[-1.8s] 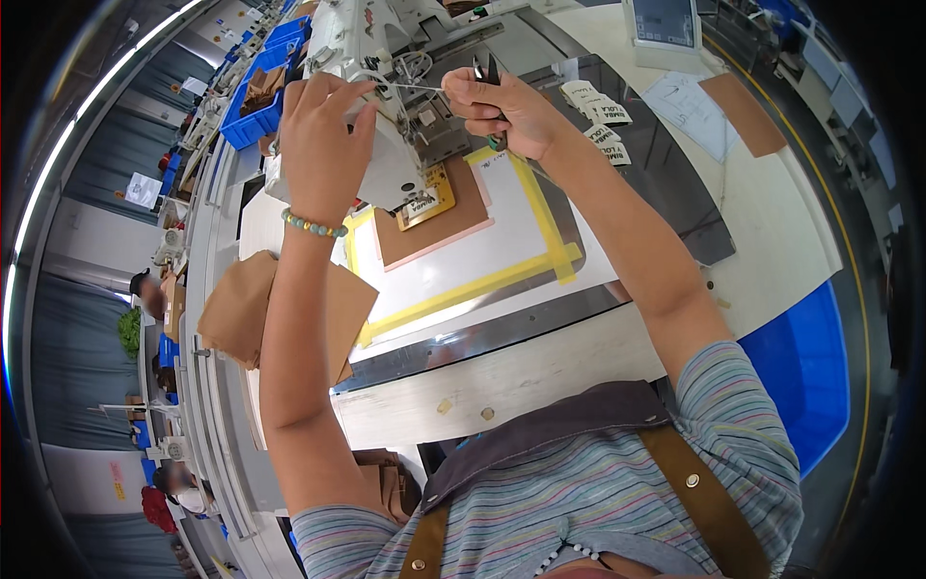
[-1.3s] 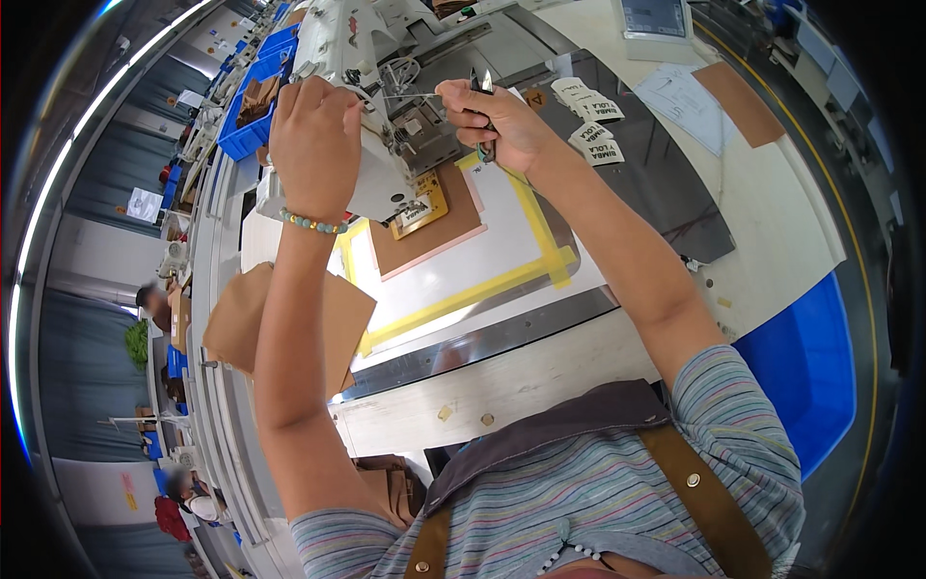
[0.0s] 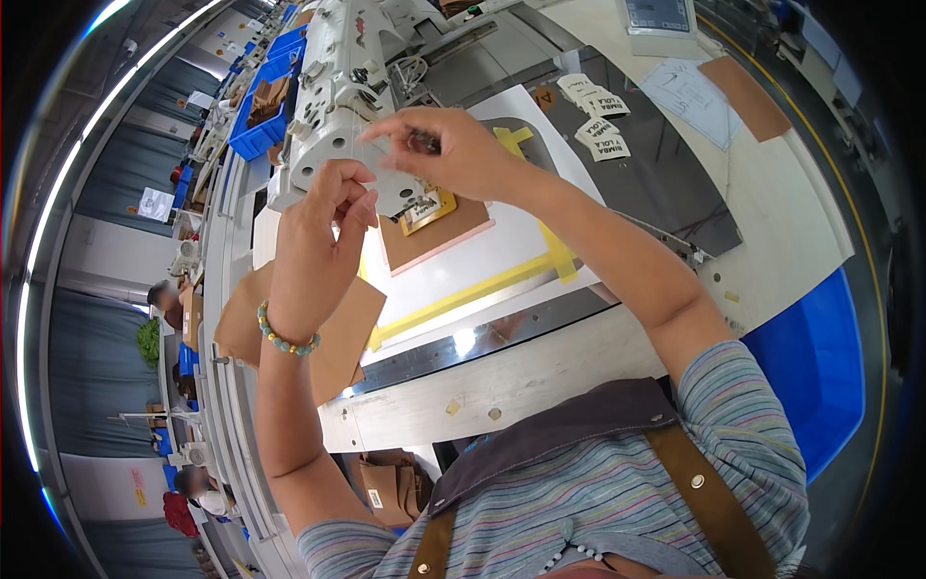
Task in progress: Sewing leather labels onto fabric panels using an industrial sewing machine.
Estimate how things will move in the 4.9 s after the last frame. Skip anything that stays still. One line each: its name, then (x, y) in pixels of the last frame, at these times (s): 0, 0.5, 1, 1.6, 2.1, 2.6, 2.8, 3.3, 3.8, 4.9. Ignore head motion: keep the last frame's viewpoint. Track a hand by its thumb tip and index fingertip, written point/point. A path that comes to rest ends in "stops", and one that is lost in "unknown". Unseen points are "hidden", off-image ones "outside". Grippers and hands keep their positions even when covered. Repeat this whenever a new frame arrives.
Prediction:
black thread snips: (422, 142) hidden hidden hidden hidden hidden (475, 332) (457, 334) (443, 335) (463, 305)
white sewing thread: (368, 156) (370, 139) (350, 158) (347, 192) (345, 226) (411, 261) (420, 255) (461, 344) (429, 364) hidden
left hand: (368, 199)/(364, 179) (338, 184)/(334, 189) (308, 196)/(287, 239) (331, 230)/(325, 256) (315, 272)/(311, 280) (442, 577)/(444, 552) (373, 317)/(376, 278) (449, 344)/(473, 335) (425, 387)/(442, 405) (447, 285)/(451, 234)
right hand: (383, 167)/(376, 154) (401, 121)/(405, 113) (381, 131)/(395, 127) (362, 173)/(370, 164) (367, 187)/(389, 172) (400, 212)/(386, 203) (466, 325)/(452, 323) (428, 282)/(390, 254) (449, 355)/(453, 328) (471, 326)/(479, 305)

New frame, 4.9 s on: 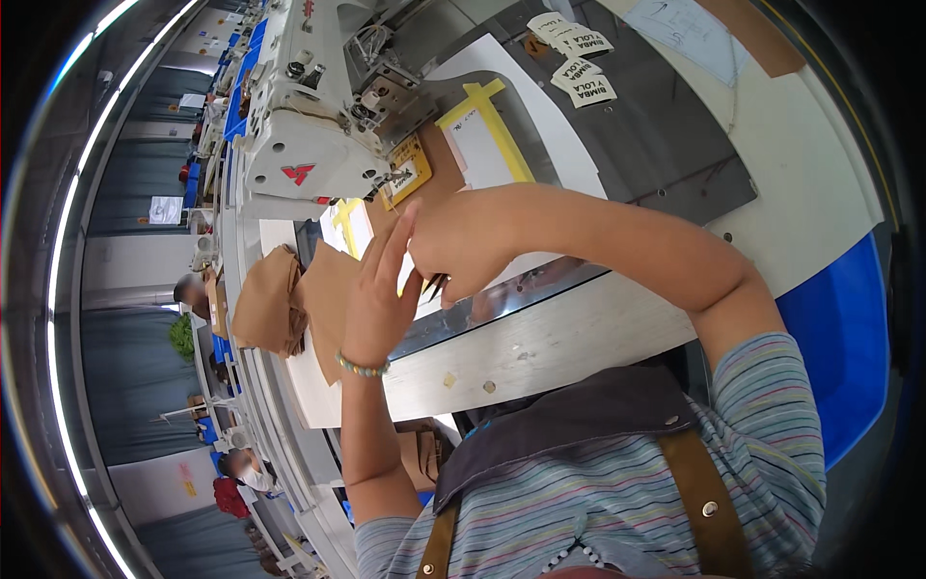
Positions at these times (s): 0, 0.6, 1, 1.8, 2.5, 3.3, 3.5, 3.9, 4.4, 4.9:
black thread snips: (438, 281) hidden hidden hidden hidden (445, 171) (447, 172) (443, 161) (439, 146) (433, 129)
left hand: (421, 260)/(412, 210) (352, 217)/(349, 209) (351, 222)/(348, 214) (363, 233)/(363, 225) (374, 231)/(375, 222) (375, 242)/(378, 234) (373, 242)/(376, 233) (377, 236)/(380, 226) (377, 230)/(380, 220) (339, 184)/(336, 178)
right hand: (448, 302)/(457, 278) (406, 140)/(417, 134) (437, 197)/(443, 196) (400, 148)/(400, 147) (412, 148)/(414, 154) (388, 160)/(400, 166) (388, 159)/(392, 164) (388, 161)/(400, 165) (482, 259)/(491, 237) (414, 169)/(417, 170)

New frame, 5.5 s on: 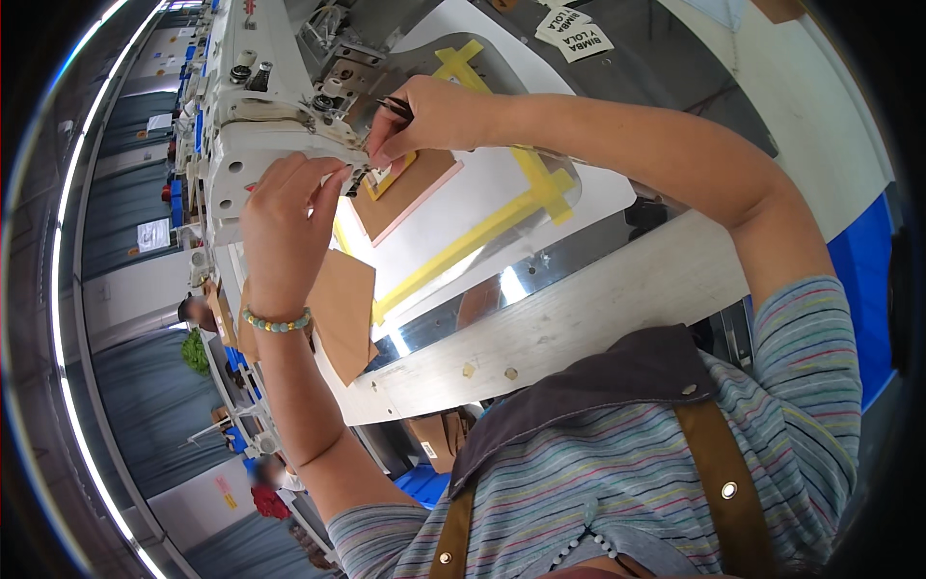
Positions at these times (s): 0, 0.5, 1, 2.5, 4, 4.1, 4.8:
black thread snips: (399, 109) (367, 103) (417, 130) hidden hidden hidden (472, 166)
white sewing thread: (359, 164) (308, 123) hidden hidden (426, 177) (417, 179) (403, 196)
left hand: (344, 177)/(336, 174) (267, 120)/(259, 122) (373, 160)/(378, 118) (367, 180)/(363, 174) (441, 207)/(432, 181) (444, 202)/(439, 181) (426, 213)/(425, 208)
right hand: (383, 163)/(382, 162) (352, 137)/(356, 138) (428, 171)/(430, 165) (366, 141)/(368, 142) (471, 197)/(479, 192) (488, 204)/(496, 203) (452, 206)/(455, 179)

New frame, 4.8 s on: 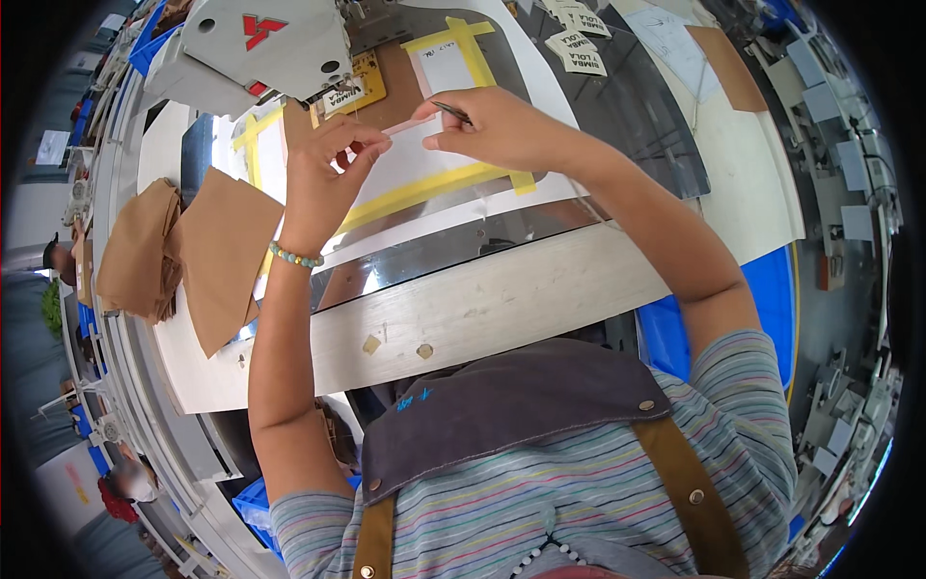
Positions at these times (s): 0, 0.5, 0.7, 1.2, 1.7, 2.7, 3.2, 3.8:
black thread snips: (454, 113) (453, 146) (465, 126) (492, 82) (501, 98) (498, 104) (433, 97) (355, 89)
white sewing thread: (365, 122) (354, 117) (353, 113) (361, 94) (339, 117) (344, 110) (347, 105) hidden
left hand: (381, 146)/(382, 141) (373, 144)/(373, 143) (374, 141)/(373, 139) (395, 146)/(400, 129) (382, 199)/(356, 172) (372, 140)/(373, 134) (344, 114)/(338, 113) (346, 111)/(341, 109)
right hand: (423, 140)/(423, 124) (431, 149)/(433, 169) (462, 186)/(459, 204) (469, 89)/(463, 96) (474, 104)/(466, 103) (476, 112)/(469, 103) (429, 105)/(419, 98) (364, 101)/(366, 93)

